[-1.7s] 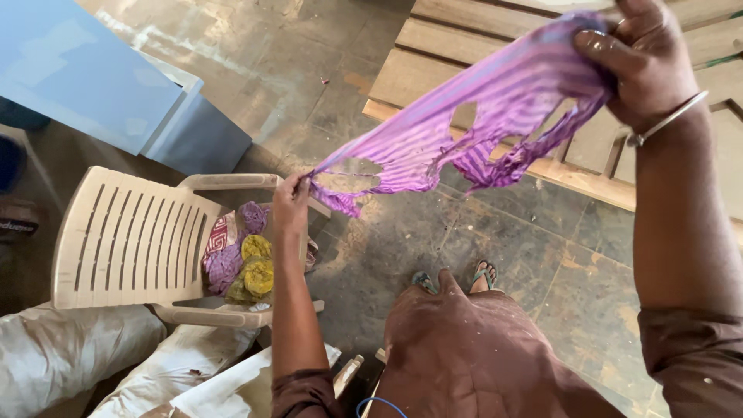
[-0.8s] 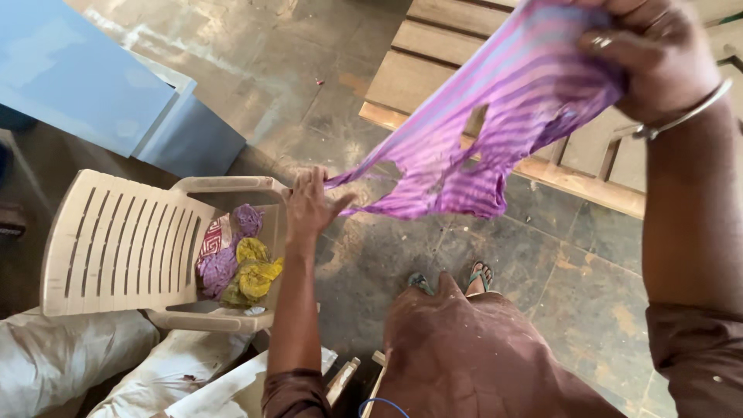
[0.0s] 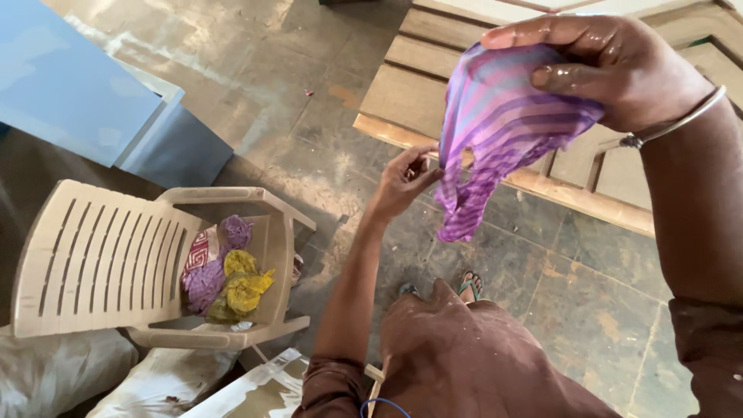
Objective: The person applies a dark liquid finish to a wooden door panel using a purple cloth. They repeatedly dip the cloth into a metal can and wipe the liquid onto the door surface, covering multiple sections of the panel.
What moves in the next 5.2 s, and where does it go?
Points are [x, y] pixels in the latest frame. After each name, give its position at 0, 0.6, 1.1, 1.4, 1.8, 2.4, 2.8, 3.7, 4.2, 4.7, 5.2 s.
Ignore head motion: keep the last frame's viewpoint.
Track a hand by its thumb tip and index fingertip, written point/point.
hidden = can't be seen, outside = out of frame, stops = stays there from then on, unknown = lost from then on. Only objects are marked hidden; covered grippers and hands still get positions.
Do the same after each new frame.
purple striped cloth: [499, 116] [544, 112] [562, 92] [546, 89] [535, 105] [534, 102] [517, 134] [421, 162] [431, 157] [454, 180] [447, 212]
left hand: [442, 173]/[444, 153] [394, 170]/[398, 165] [314, 135]/[317, 133] [296, 124]/[296, 121] [304, 166]/[307, 169] [275, 168]/[281, 165] [310, 152]/[318, 153] [395, 141]/[384, 116] [362, 129]/[355, 127] [353, 160]/[355, 146] [390, 199]/[431, 209]
right hand: [530, 83]/[493, 45] [641, 41]/[623, 26] [718, 26]/outside [698, 27]/[683, 1] [694, 34]/[681, 7] [681, 54]/[670, 27] [650, 67]/[639, 37] [442, 178]/[441, 160] [466, 140]/[474, 134] [512, 159]/[506, 114] [473, 229]/[470, 161]

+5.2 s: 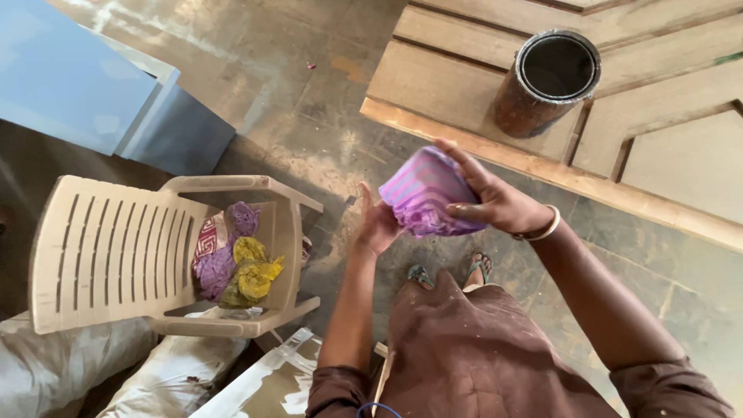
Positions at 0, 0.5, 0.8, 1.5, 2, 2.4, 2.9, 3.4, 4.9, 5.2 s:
purple striped cloth: [427, 194] [476, 238] [464, 234] [472, 248] [475, 239] [494, 227] [523, 217] [506, 159] outside outside
open metal can: [548, 81] [548, 81] [548, 81] [548, 81] [548, 81] [548, 81] [548, 81] [529, 130] outside outside
left hand: [368, 184]/[413, 186] [466, 212]/[483, 214] [411, 222]/[426, 228] [461, 234]/[462, 231] [467, 228]/[466, 224] [478, 225]/[469, 217] [504, 219]/[503, 215] [462, 174]/[445, 152] [696, 118]/[691, 82] [726, 106]/[722, 68]
right hand: [453, 215]/[442, 143] [521, 218]/[470, 227] [478, 213]/[466, 216] [481, 238]/[484, 206] [495, 227]/[479, 222] [508, 218]/[494, 210] [535, 221]/[523, 207] [506, 171]/[496, 157] outside outside

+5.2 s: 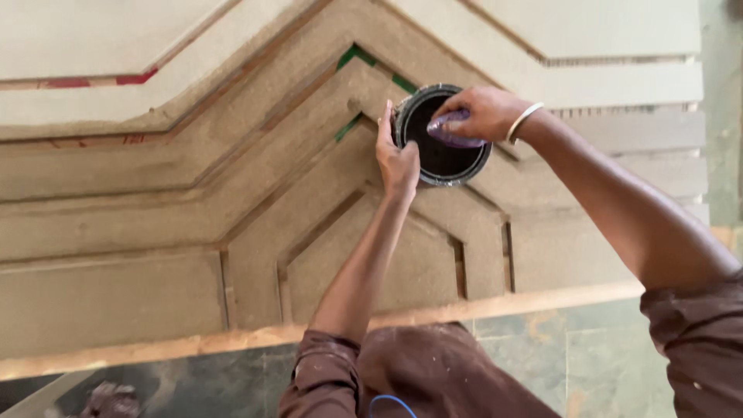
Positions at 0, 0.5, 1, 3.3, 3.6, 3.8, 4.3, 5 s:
purple striped cloth: [455, 129] [449, 102] [447, 59] outside [353, 1] [444, 62] [442, 57] [508, 98]
open metal can: [441, 137] [429, 114] [386, 119] stops
left hand: [412, 145]/[391, 99] [401, 119]/[367, 85] [335, 47]/[331, 42] [342, 34]/outside [344, 34]/outside [330, 30]/outside [402, 192]/[392, 177] [478, 107]/[469, 81]
right hand: [442, 132]/[435, 117] [441, 110]/[436, 92] [454, 47]/[433, 39] outside [371, 18]/[372, 5] [442, 65]/[444, 55] [449, 65]/[452, 54] [512, 97]/[506, 90]

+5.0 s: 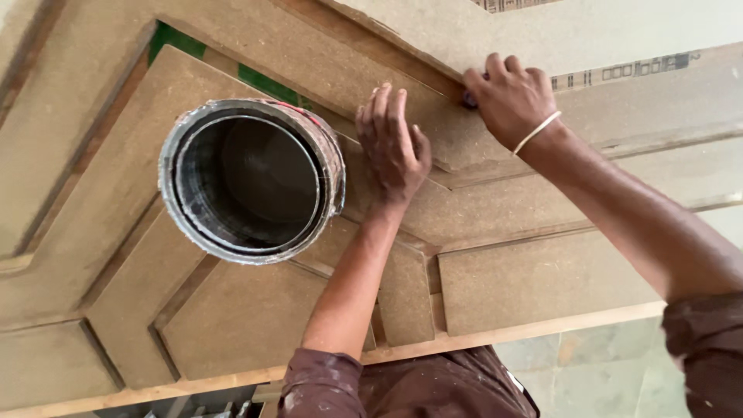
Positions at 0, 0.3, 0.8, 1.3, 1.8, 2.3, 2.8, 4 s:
purple striped cloth: [472, 93] [447, 87] [481, 151] [379, 146] [276, 142] [424, 137] [531, 128] [546, 146]
left hand: [414, 124]/[398, 87] [419, 124]/[400, 88] [437, 173]/[430, 145] [406, 215]/[399, 190] [396, 219]/[388, 194] [421, 205]/[426, 182] [424, 160]/[405, 131] [479, 184]/[467, 152]
right hand: [477, 93]/[471, 78] [464, 86]/[457, 65] [493, 148]/[450, 106] [322, 120]/[327, 114] [308, 141]/[238, 122] [458, 137]/[411, 71] [535, 132]/[521, 120] [555, 150]/[546, 136]

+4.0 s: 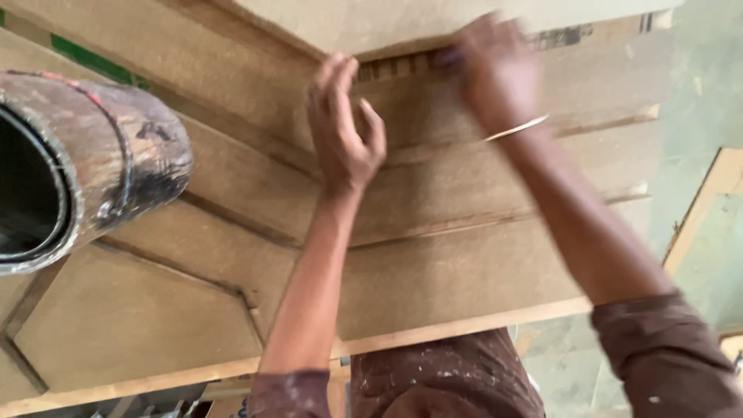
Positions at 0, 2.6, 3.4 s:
purple striped cloth: [453, 56] [595, 52] [418, 46]
left hand: [367, 100]/[349, 58] [441, 127]/[429, 94] [200, 120]/[170, 87]
right hand: [463, 60]/[452, 42] [606, 75]/[608, 41] [443, 67]/[409, 37]

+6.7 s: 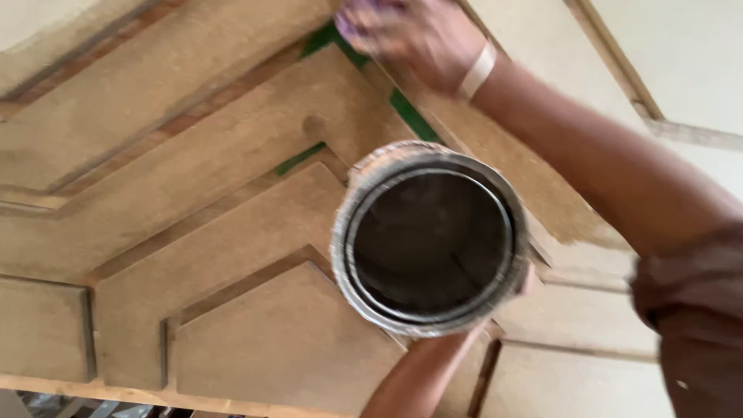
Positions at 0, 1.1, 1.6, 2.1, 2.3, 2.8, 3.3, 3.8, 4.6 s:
purple striped cloth: hidden [624, 346] [615, 340] [412, 239] [418, 241] [436, 245] [453, 249] [625, 268] outside
left hand: [546, 286]/[538, 252] [536, 358]/[521, 320] [382, 345]/[363, 316] [306, 399]/[269, 335] [296, 410]/[255, 343] [303, 398]/[255, 337] outside/[262, 368] outside/[410, 366] outside

